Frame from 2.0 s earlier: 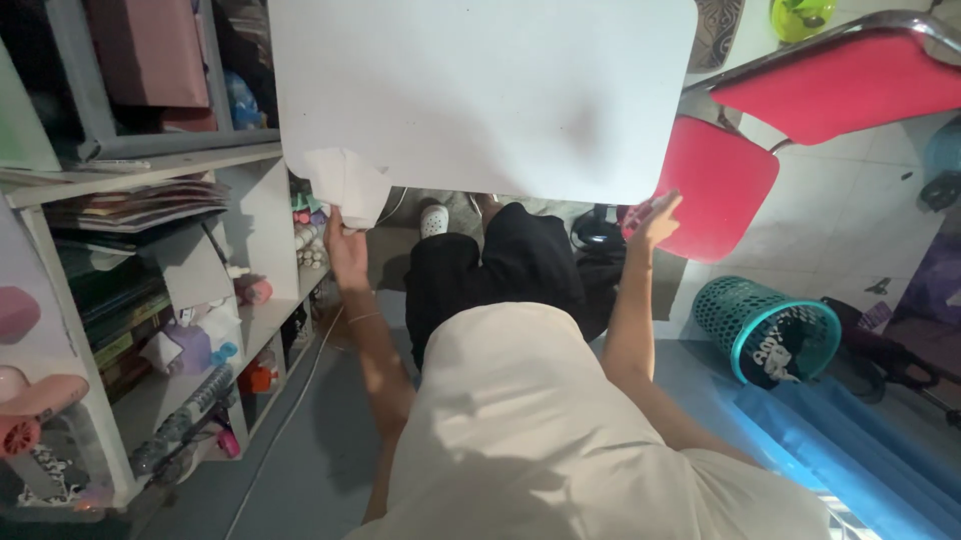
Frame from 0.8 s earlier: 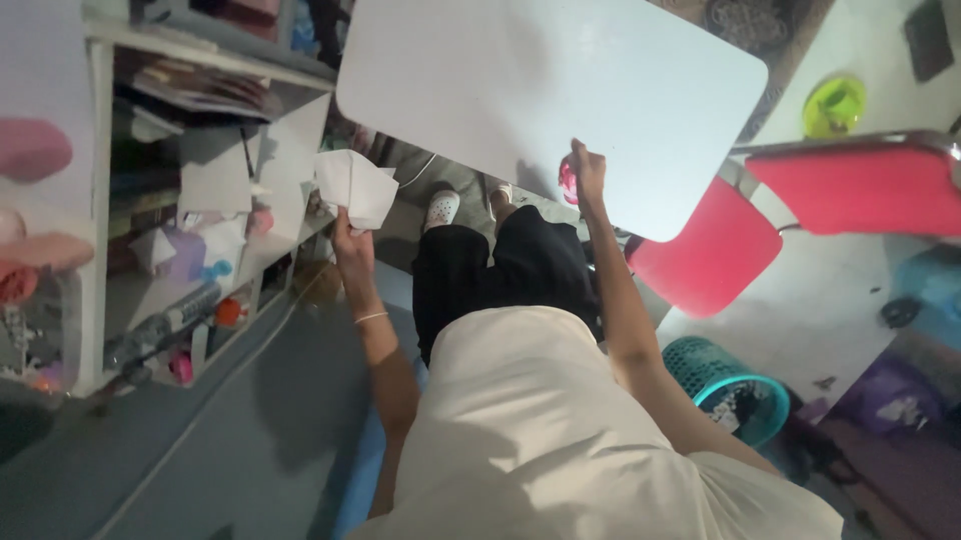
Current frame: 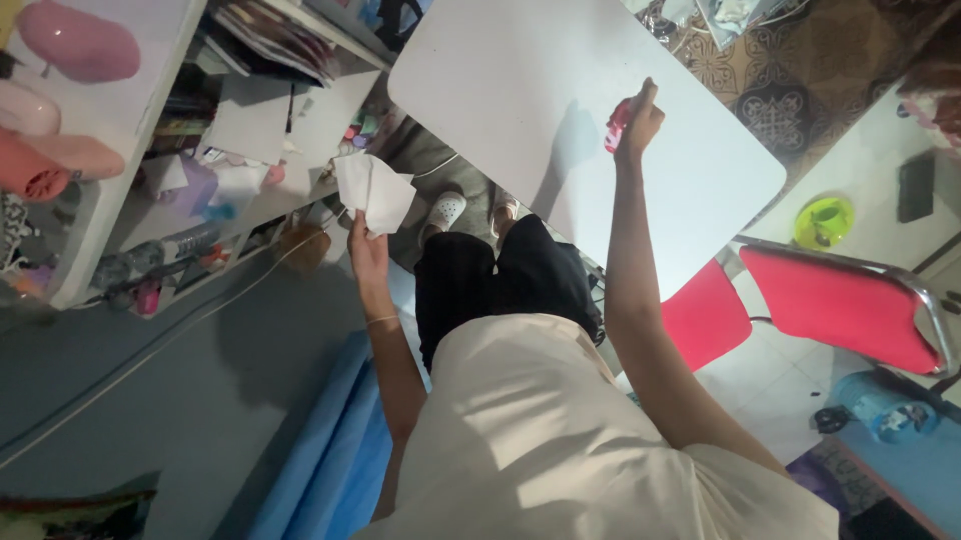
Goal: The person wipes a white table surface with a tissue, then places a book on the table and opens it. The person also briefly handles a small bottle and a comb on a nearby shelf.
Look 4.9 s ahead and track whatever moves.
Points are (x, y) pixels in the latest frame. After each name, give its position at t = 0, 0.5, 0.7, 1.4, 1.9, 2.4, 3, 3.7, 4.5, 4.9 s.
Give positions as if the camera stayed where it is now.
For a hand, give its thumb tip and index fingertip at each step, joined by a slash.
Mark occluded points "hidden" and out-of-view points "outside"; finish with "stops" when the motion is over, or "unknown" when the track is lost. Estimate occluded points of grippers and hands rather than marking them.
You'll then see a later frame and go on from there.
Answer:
white tissue: (374, 192) (384, 173) (395, 163) (399, 156) (386, 167) (364, 167) (359, 163) (350, 161) (335, 176) (338, 181)
small pink spray bottle: (620, 125) (630, 213) (685, 224) (716, 297) (550, 171) outside outside outside outside outside
translucent pink bottle cap: (80, 42) (80, 42) (80, 42) (80, 42) (80, 42) (80, 42) (80, 42) (80, 42) outside outside
left hand: (356, 210)/(365, 195) (363, 190)/(373, 175) (385, 184)/(387, 171) (377, 174)/(387, 157) (366, 181)/(379, 166) (342, 181)/(354, 162) (335, 178)/(349, 158) (330, 175)/(340, 162) (315, 190)/(325, 171) (317, 193)/(329, 174)
right hand: (651, 82)/(620, 115) (658, 172)/(640, 199) (730, 197)/(695, 211) (783, 280)/(740, 271) (575, 130)/(571, 126) outside outside outside outside outside

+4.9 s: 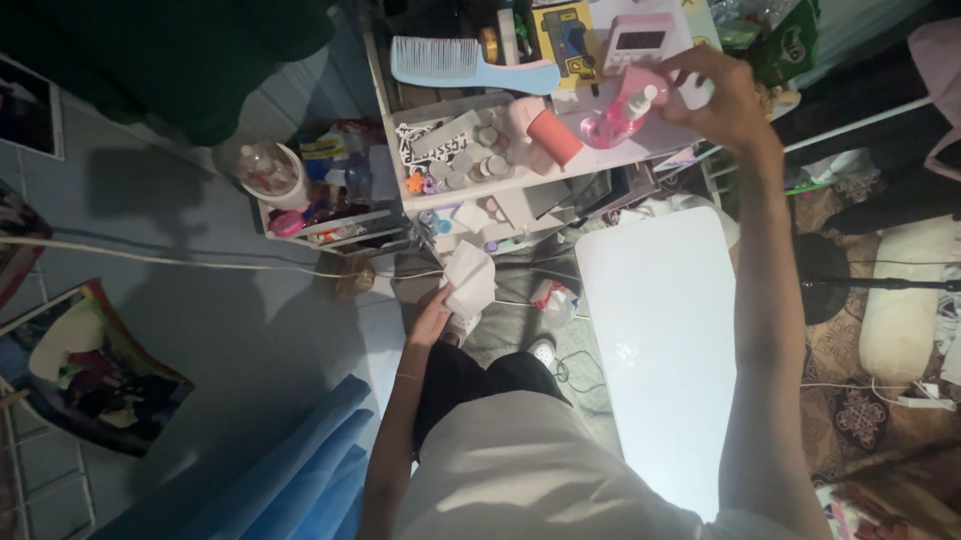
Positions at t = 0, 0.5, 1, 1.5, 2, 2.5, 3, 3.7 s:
white tissue: (468, 279) (482, 276) (493, 281) (515, 271) (578, 341) (622, 378) (636, 349) (647, 241)
translucent pink bottle cap: (643, 85) (656, 67) (616, 103) (603, 122) (603, 122) hidden hidden hidden
left hand: (451, 278)/(463, 270) (461, 277)/(470, 272) (476, 281)/(481, 277) (493, 275)/(495, 272) (561, 329)/(564, 319) (622, 357)/(618, 339) (601, 300)/(598, 277) (533, 240)/(539, 232)
right hand: (665, 105)/(663, 65) (661, 96)/(666, 55) (614, 111)/(601, 87) (648, 147)/(681, 111) (598, 350)/(600, 334) (645, 399)/(649, 392) (621, 341)/(654, 347) (629, 239)/(650, 230)

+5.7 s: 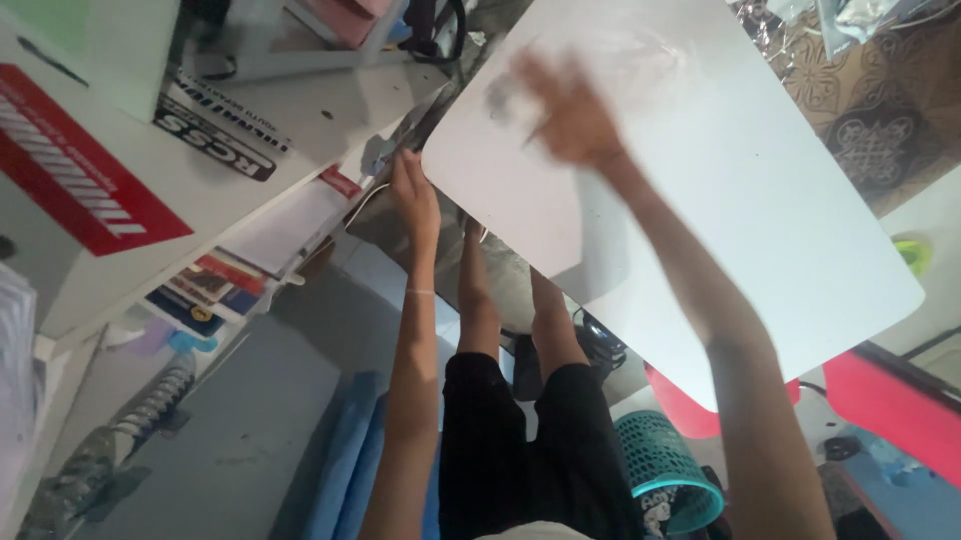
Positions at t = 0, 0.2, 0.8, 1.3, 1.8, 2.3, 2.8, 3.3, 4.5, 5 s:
white tissue: (526, 93) (709, 36) (607, 230) (639, 100) (736, 280) (742, 86) (502, 80) (664, 161) (506, 106) (841, 171)
left hand: (409, 157)/(422, 154) (401, 143)/(418, 135) (405, 148)/(407, 137) (398, 150)/(395, 137) (405, 138)/(394, 127) (405, 158)/(412, 146) (401, 154)/(421, 136) (401, 149)/(421, 139) (412, 154)/(397, 139) (433, 157)/(416, 137)
right hand: (539, 128)/(530, 68) (686, 24)/outside (645, 225)/(596, 215) (619, 120)/(663, 77) (693, 286)/(724, 265) (694, 109)/(759, 78) (501, 123)/(512, 67) (674, 173)/(671, 147) (505, 141)/(507, 92) (789, 194)/(830, 174)

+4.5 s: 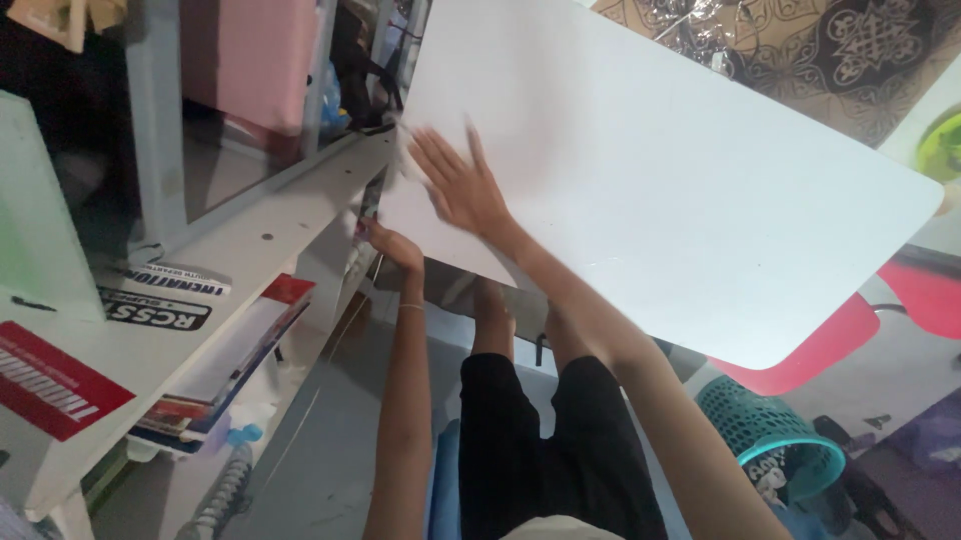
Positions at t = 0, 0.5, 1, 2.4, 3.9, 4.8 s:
white tissue: (420, 154) (786, 106) (568, 136) (593, 197) (739, 315) (498, 264)
left hand: (372, 214)/(357, 204) (386, 213)/(369, 198) (402, 207)/(399, 197) (362, 199)/(370, 177) (356, 202)/(367, 181) (348, 205)/(360, 189)
right hand: (432, 185)/(416, 142) (739, 145)/(777, 111) (562, 185)/(575, 139) (570, 227)/(600, 191) (717, 330)/(748, 318) (506, 290)/(512, 251)

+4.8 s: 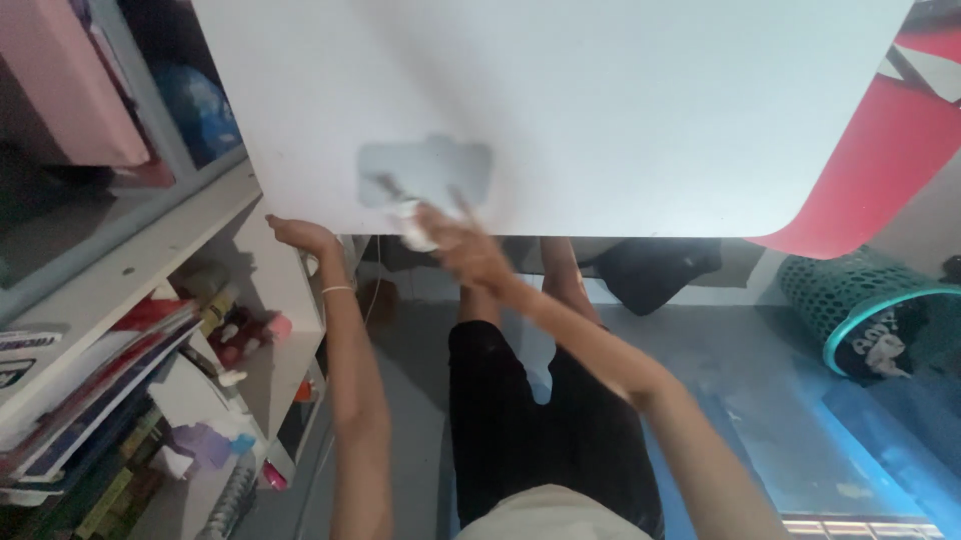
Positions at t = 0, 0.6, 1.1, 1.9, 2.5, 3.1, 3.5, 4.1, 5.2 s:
white tissue: (416, 224) (412, 203) (434, 199) (431, 151) (428, 137) (418, 119) (474, 194) (447, 226) (663, 148)
left hand: (265, 217)/(278, 198) (265, 221)/(261, 202) (282, 221)/(283, 200) (297, 203)/(283, 197) (298, 201)/(283, 196) (298, 193)/(274, 191) (299, 193)/(274, 192) (291, 193)/(280, 189) (285, 191)/(268, 187)
right hand: (434, 247)/(425, 206) (444, 235)/(415, 198) (461, 212)/(429, 187) (457, 174)/(421, 145) (461, 166)/(425, 138) (446, 151)/(418, 123) (486, 234)/(465, 197) (468, 245)/(435, 221) (660, 181)/(653, 152)

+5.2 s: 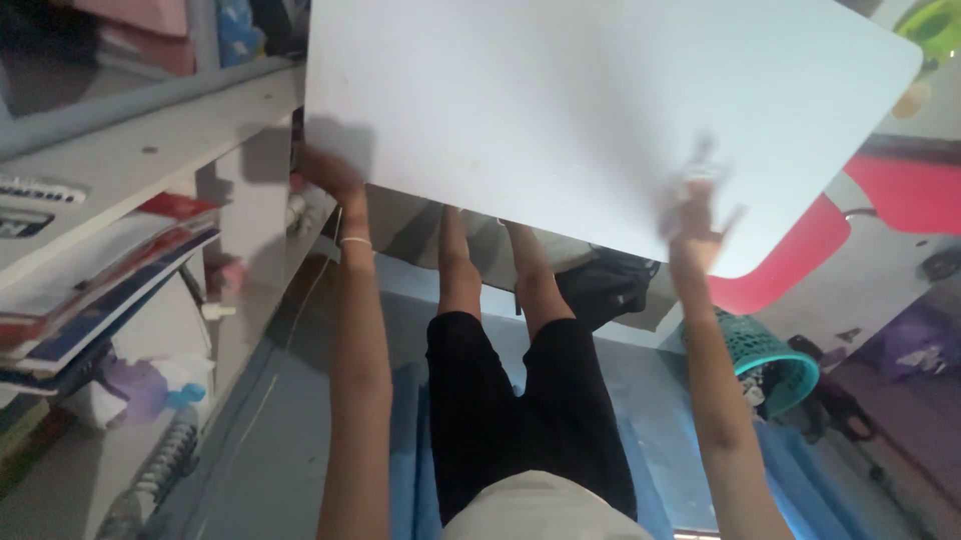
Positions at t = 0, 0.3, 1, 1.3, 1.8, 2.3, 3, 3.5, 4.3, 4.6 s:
white tissue: (698, 180) (665, 148) (758, 127) (765, 187) (666, 226) (723, 227) (814, 212) (791, 172) (826, 132) (854, 130)
left hand: (310, 130)/(289, 121) (282, 145)/(286, 131) (416, 126)/(382, 99) (595, 155)/(597, 115) (626, 166)/(633, 120) (619, 167)/(631, 123) (615, 167)/(626, 124) (615, 170)/(628, 124) (618, 167)/(632, 121) (621, 164)/(635, 118)
right hand: (687, 209)/(689, 181) (611, 168)/(635, 145) (706, 147)/(755, 121) (718, 197)/(761, 186) (660, 253)/(670, 232) (702, 261)/(714, 237) (773, 228)/(806, 206) (760, 203)/(790, 173) (793, 162)/(823, 131) (825, 161)/(867, 134)

